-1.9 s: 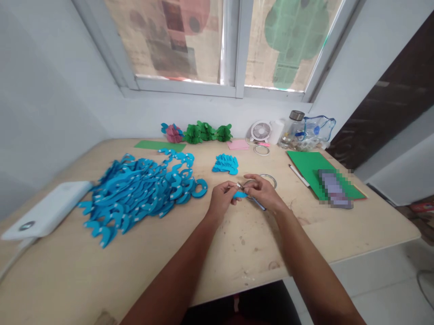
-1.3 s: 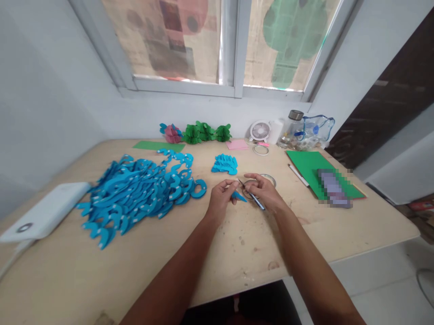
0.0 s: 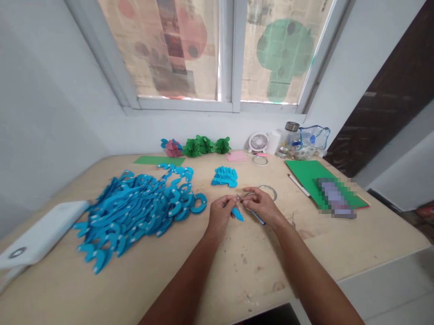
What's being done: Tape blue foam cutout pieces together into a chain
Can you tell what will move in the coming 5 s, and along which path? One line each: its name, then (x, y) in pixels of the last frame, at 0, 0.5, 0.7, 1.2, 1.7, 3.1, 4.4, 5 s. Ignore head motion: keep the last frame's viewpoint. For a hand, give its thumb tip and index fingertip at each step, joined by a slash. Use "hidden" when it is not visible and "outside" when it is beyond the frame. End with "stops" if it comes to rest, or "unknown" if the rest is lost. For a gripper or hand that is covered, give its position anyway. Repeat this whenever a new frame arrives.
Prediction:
blue foam cutout chain: (237, 213) (237, 211) (237, 211) (240, 214) (242, 216) (234, 205) (234, 203) (235, 197)
small thread snips: (253, 212) (259, 190) (266, 193) hidden hidden hidden (276, 214) (276, 214)
right hand: (243, 204)/(243, 192) (258, 195)/(260, 183) (266, 198)/(265, 187) (248, 199)/(245, 200) (245, 201)/(245, 204) (247, 197)/(240, 192) (247, 196)/(246, 200) (249, 199)/(245, 201)

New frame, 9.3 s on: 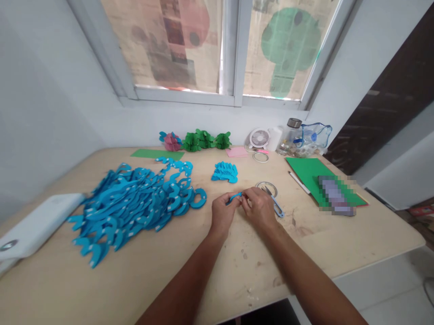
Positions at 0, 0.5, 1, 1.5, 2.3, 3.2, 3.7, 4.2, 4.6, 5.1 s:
left hand: (241, 200)/(243, 200) (240, 198)/(243, 199) (240, 197)/(242, 199) (245, 197)/(246, 202) (235, 194)/(235, 190) (240, 196)/(241, 197) (241, 197)/(243, 196) (239, 197)/(243, 197) (242, 198)/(245, 201) (242, 200)/(247, 193)
right hand: (245, 198)/(243, 200) (244, 198)/(242, 200) (243, 199)/(242, 199) (245, 191)/(246, 197) (248, 188)/(251, 199) (246, 190)/(246, 197) (246, 194)/(244, 194) (244, 194)/(246, 200) (245, 196)/(247, 200) (248, 196)/(249, 200)

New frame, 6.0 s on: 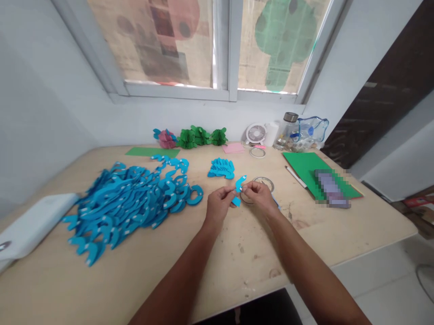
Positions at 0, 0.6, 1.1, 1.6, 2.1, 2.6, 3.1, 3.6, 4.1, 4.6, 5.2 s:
blue foam cutout chain: (239, 191) (239, 190) (239, 190) (239, 190) (239, 190) (238, 189) (238, 189) (241, 188) (231, 186) stops
small thread snips: (274, 200) (274, 200) (274, 200) (274, 200) (274, 200) (274, 200) (274, 200) (274, 200) (263, 188) (265, 188) (282, 183)
left hand: (238, 192)/(238, 190) (238, 192)/(238, 196) (239, 193)/(239, 192) (239, 194)/(240, 194) (239, 193)/(239, 194) (235, 192)/(237, 195) (236, 191)/(238, 193) (238, 194)/(239, 199) (229, 191)/(230, 192) stops
right hand: (242, 189)/(244, 193) (242, 190)/(243, 194) (241, 192)/(241, 195) (242, 193)/(241, 196) (242, 192)/(241, 196) (241, 192)/(237, 196) (245, 188)/(242, 189) (246, 186)/(245, 190) (265, 184)/(264, 182) (266, 194)/(268, 184) (282, 187)/(281, 180)

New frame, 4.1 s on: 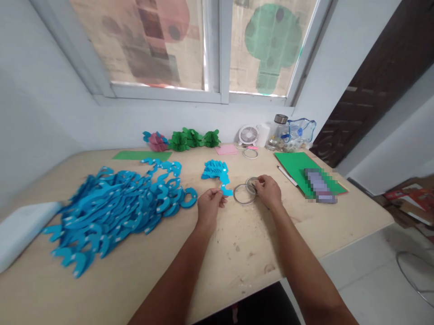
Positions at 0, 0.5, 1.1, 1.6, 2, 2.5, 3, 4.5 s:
small thread snips: (256, 187) (258, 187) (274, 182) (275, 168) (296, 151) (288, 161) (275, 175) (241, 181)
right hand: (258, 184)/(257, 182) (260, 193)/(260, 183) (274, 185)/(273, 179) (274, 164)/(277, 167) (293, 144)/(296, 149) (288, 152)/(290, 155) (270, 170)/(270, 173) (233, 187)/(232, 188)

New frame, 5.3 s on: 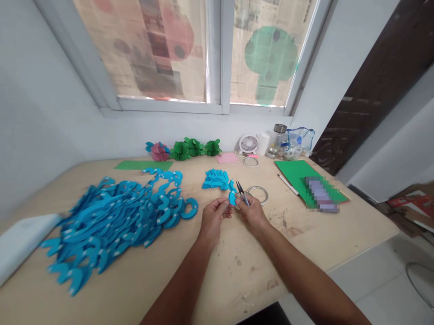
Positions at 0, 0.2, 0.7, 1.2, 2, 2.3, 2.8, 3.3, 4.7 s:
blue foam cutout chain: (232, 193) (231, 196) stops
small thread snips: (243, 193) (242, 195) (241, 196) (241, 196) (246, 194) (245, 194) (257, 193) (263, 204) (263, 204)
right hand: (235, 200)/(237, 206) (234, 201)/(235, 206) (234, 201)/(237, 208) (234, 202)/(238, 207) (243, 200)/(242, 198) (244, 199)/(243, 199) (257, 197)/(261, 193) (236, 206)/(235, 205) (237, 204)/(235, 207)

